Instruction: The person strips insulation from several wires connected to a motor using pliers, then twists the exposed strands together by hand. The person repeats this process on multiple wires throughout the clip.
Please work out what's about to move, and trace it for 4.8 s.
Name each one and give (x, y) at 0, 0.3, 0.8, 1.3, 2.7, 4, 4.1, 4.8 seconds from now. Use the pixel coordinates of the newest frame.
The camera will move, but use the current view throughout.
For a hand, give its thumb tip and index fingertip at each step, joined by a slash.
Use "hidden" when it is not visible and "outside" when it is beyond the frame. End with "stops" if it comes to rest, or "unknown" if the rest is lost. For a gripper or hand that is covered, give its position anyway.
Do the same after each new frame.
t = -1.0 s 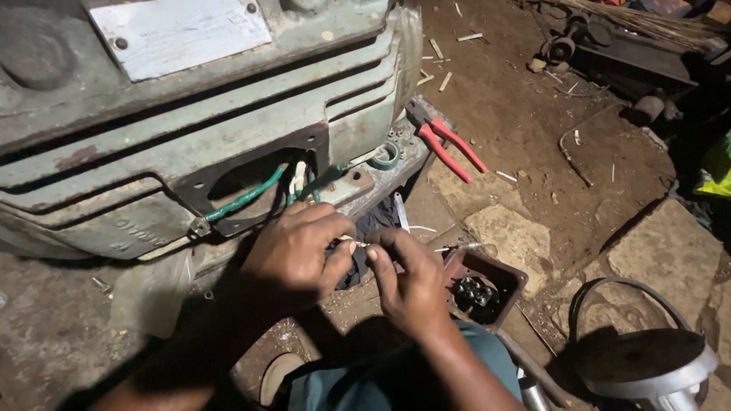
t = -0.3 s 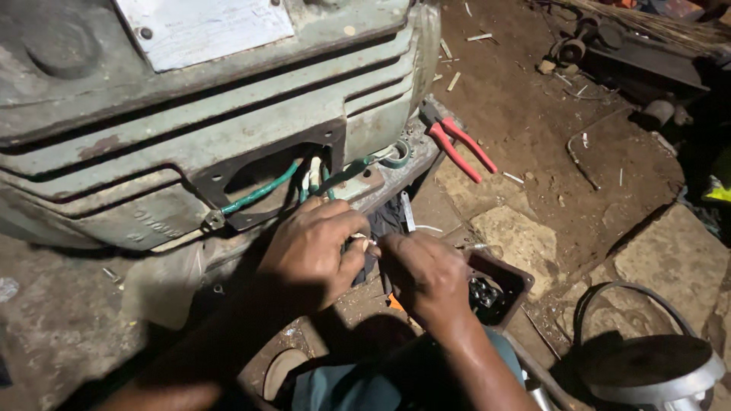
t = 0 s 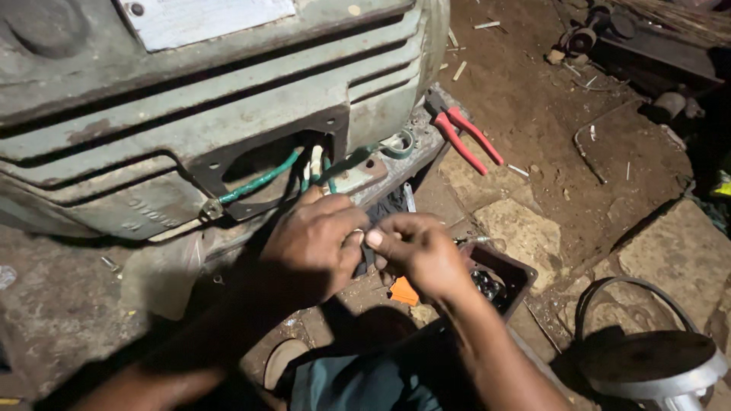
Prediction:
cream-sleeved motor wire: (355, 232) (352, 229) (352, 225) (354, 228) (349, 229) (328, 220) (313, 224) (317, 219)
left hand: (357, 241)/(361, 231) (352, 238)/(355, 230) (352, 233)/(351, 226) (345, 237)/(351, 223) (329, 241)/(348, 219) (317, 253)/(324, 228) (314, 252)/(318, 241) (318, 221)/(321, 255)
right hand: (371, 237)/(372, 247) (372, 234)/(374, 245) (370, 240)/(380, 233) (367, 229)/(367, 238) (379, 233)/(370, 249) (373, 270)/(376, 246) (381, 256)/(376, 247) (372, 227)/(376, 264)

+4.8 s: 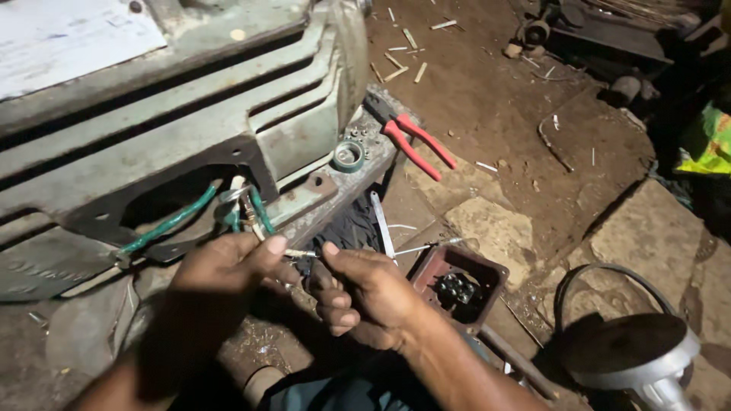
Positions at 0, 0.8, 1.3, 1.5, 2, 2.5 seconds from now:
cream-sleeved motor wire: (272, 244) (263, 242) (278, 243) (286, 241) (301, 232) (294, 230)
left hand: (273, 246)/(283, 279) (268, 258)/(286, 271) (291, 262)/(295, 279) (304, 256)/(305, 279) (317, 237)/(317, 242) (310, 237)/(313, 239)
right hand: (330, 246)/(337, 285) (266, 319)/(293, 297) (343, 289)/(339, 264) (345, 282)/(348, 272) (334, 268)/(350, 273) (324, 264)/(342, 270)

